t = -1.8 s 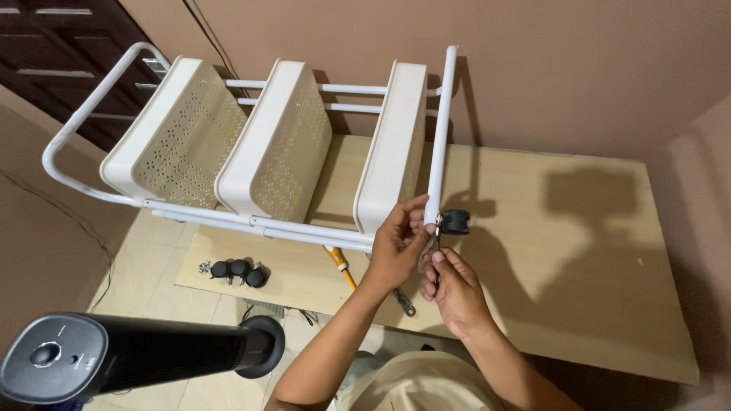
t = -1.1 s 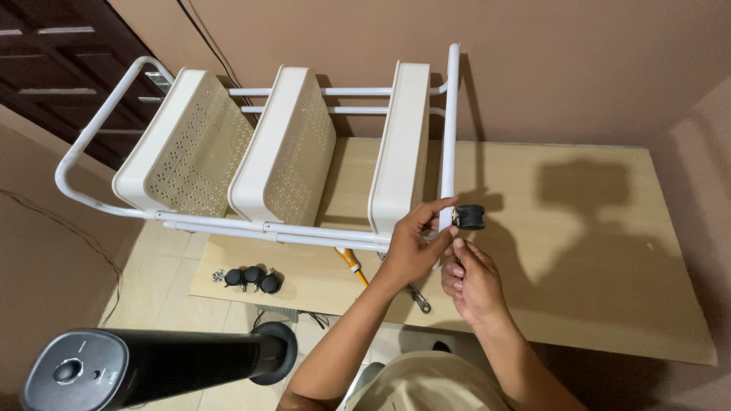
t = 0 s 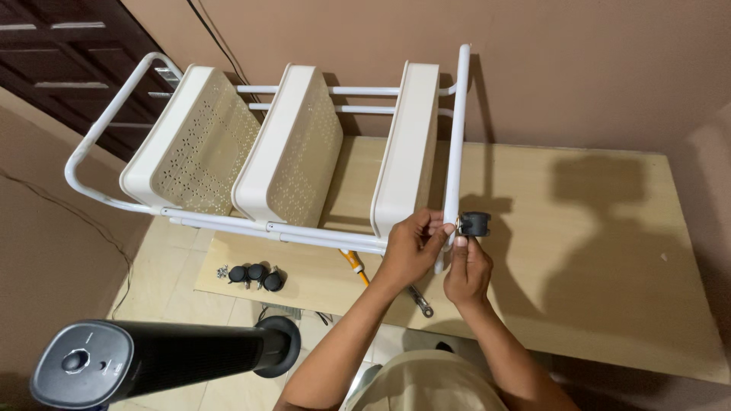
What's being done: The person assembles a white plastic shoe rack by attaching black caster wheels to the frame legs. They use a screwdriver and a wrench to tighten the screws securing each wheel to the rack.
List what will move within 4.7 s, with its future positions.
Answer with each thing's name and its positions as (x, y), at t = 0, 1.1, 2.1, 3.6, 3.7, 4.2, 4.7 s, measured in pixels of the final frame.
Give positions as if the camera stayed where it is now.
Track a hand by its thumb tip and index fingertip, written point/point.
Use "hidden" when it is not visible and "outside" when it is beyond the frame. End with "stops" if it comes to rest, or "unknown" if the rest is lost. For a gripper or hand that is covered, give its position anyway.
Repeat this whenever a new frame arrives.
yellow and white screwdriver: (356, 265) (346, 261) (326, 288) (360, 247) (378, 237) (410, 217) (414, 227)
small open-end wrench: (459, 233) (474, 258) (460, 269) (456, 273) (455, 272) (472, 276) (480, 283)
silver adjustable wrench: (419, 300) (419, 300) (419, 300) (465, 266) (458, 259) (449, 252) (446, 251)
left hand: (449, 228)/(449, 220) (370, 269)/(361, 263) (327, 274)/(327, 274) (376, 253)/(378, 244) (397, 241)/(401, 232) (438, 218)/(434, 208) (440, 233)/(436, 234)
right hand: (461, 240)/(450, 235) (474, 269)/(475, 263) (458, 278)/(456, 266) (471, 291)/(459, 300) (462, 285)/(449, 294) (450, 272)/(441, 283) (450, 264)/(443, 272)

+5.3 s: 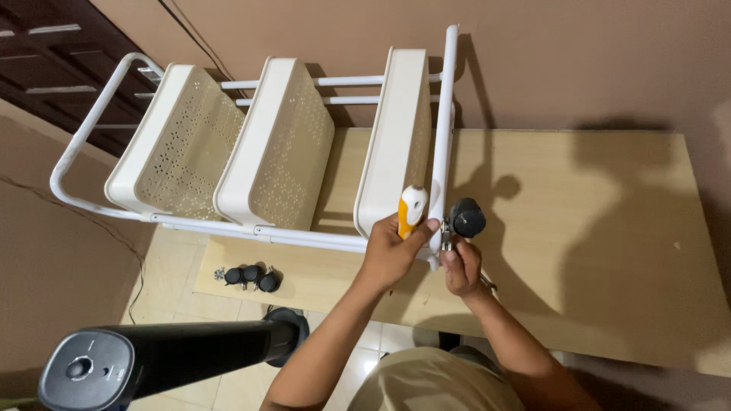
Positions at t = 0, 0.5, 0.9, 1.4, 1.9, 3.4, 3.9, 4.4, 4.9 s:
yellow and white screwdriver: (409, 221) (414, 220) (414, 220) (371, 179) (415, 172) (437, 138) (444, 150) (451, 147) (470, 134)
left hand: (434, 224)/(433, 228) (436, 229)/(439, 230) (435, 224)/(435, 224) (368, 185)/(396, 177) (423, 184)/(441, 177) (431, 142)/(458, 144) (427, 162)/(459, 172) (439, 159)/(464, 170) (472, 139)/(481, 158)
right hand: (452, 251)/(442, 248) (450, 258)/(439, 252) (448, 251)/(439, 242) (448, 250)/(444, 228) (449, 250)/(440, 241) (445, 246)/(435, 238) (447, 247)/(437, 243) (447, 254)/(439, 262) (448, 250)/(442, 259)

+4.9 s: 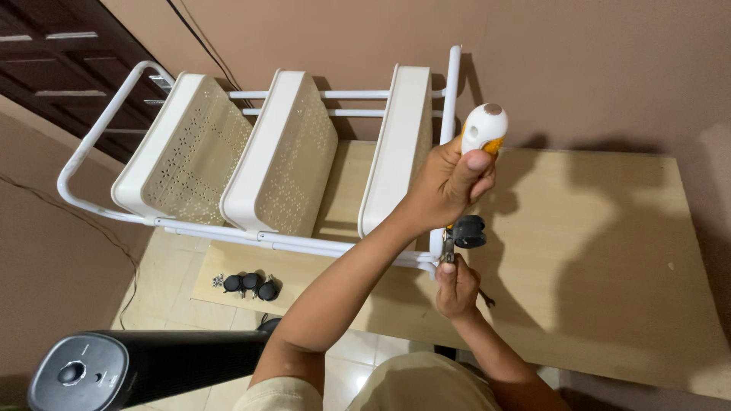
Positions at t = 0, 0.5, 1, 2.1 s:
yellow and white screwdriver: (477, 151) (455, 152) (422, 149) (450, 144)
black caster wheel: (468, 232) (464, 226) (457, 243) (468, 232)
left hand: (480, 155)/(486, 174) (452, 153)/(463, 174) (413, 146)/(436, 166) (447, 146)/(461, 169)
right hand: (448, 263)/(441, 272) (445, 253)/(438, 257) (444, 248)/(438, 241) (448, 264)/(453, 252)

